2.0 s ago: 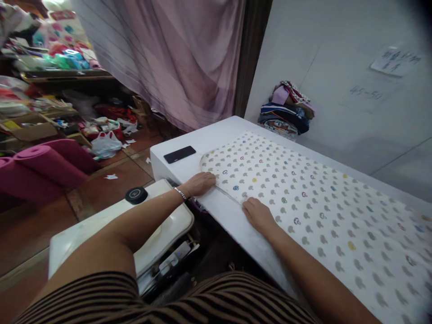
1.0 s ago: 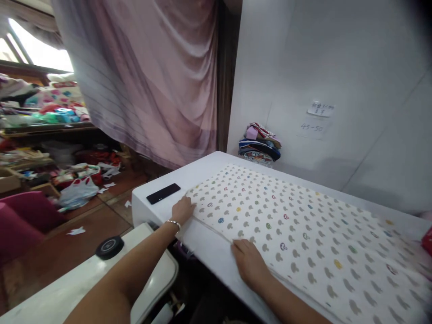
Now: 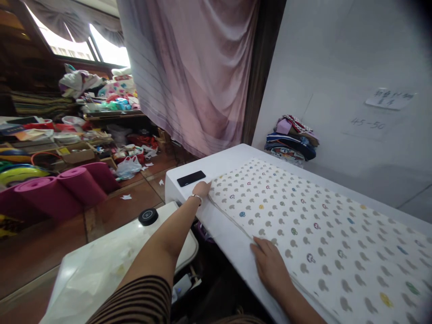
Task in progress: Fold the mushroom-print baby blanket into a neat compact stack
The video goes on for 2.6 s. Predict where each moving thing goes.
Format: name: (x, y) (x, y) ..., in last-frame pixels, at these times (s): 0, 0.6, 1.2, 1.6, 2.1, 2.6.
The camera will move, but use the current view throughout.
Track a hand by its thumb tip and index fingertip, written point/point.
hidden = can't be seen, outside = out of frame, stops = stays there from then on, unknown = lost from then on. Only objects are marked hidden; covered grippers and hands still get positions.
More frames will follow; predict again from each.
mushroom-print baby blanket: (307, 222) (306, 219) (303, 213) (300, 208) (295, 201) (294, 200)
left hand: (211, 184)/(209, 189) (209, 187)/(208, 186) (217, 191)/(219, 188) (222, 192)/(221, 190) (216, 179)/(217, 183) (223, 188)/(224, 187)
right hand: (260, 256)/(249, 247) (261, 257)/(249, 248) (241, 206)/(238, 204) (226, 186)/(225, 187) (223, 186)/(224, 186) (222, 184)/(222, 184)

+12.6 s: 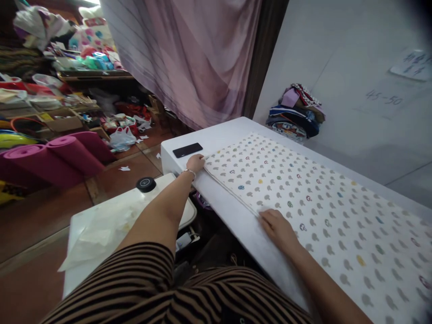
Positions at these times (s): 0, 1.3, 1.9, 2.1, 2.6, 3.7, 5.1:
mushroom-print baby blanket: (304, 198) (304, 201) (298, 196) (302, 198) (314, 201) (339, 216) (375, 246)
left hand: (203, 161)/(204, 158) (203, 161)/(203, 159) (201, 161)/(203, 160) (200, 160)/(202, 160) (226, 148)/(228, 148) (280, 157)/(276, 156) outside
right hand: (261, 219)/(257, 215) (237, 192)/(234, 194) (227, 194)/(228, 193) (227, 193)/(226, 193) (244, 183)/(241, 184) (269, 190)/(270, 189) outside

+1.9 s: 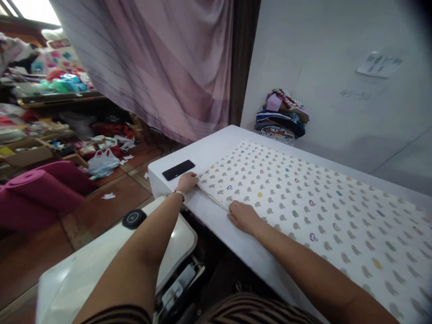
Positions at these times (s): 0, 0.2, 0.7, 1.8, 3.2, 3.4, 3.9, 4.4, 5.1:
mushroom-print baby blanket: (304, 205) (308, 206) (322, 210) (349, 220) (391, 248) (417, 269) (390, 250) (358, 235) (388, 247)
left hand: (196, 180)/(197, 178) (195, 180)/(197, 179) (221, 164)/(223, 163) (277, 165)/(273, 164) outside outside outside/(419, 201) (306, 214)/(296, 209) (324, 254)/(318, 234)
right hand: (230, 215)/(230, 214) (230, 214)/(228, 213) (247, 201)/(243, 202) (273, 203)/(274, 202) outside outside outside outside outside

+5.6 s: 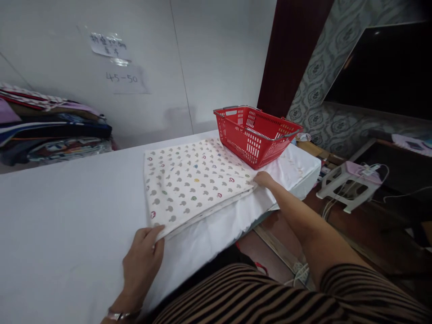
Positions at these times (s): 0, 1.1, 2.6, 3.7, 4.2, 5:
mushroom-print baby blanket: (196, 182) (196, 186) (195, 183) (125, 190) (96, 119) (121, 196)
left hand: (158, 237)/(163, 227) (157, 242)/(155, 227) (161, 247)/(160, 234) unknown

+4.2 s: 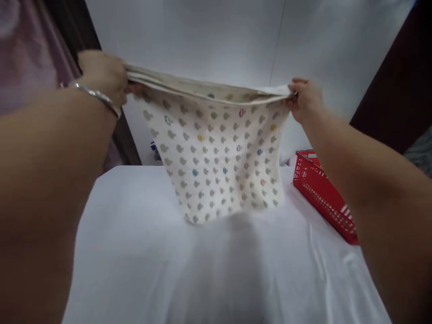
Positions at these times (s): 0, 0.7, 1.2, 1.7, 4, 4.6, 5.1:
mushroom-print baby blanket: (219, 148) (211, 210) (211, 220) (210, 219) (212, 218) (212, 214) (212, 213)
right hand: (289, 89)/(293, 80) (268, 229)/(267, 225) (272, 242)/(269, 240) (268, 239)/(264, 233) (236, 170)/(238, 168) (242, 170)/(245, 167) (243, 172)/(245, 167)

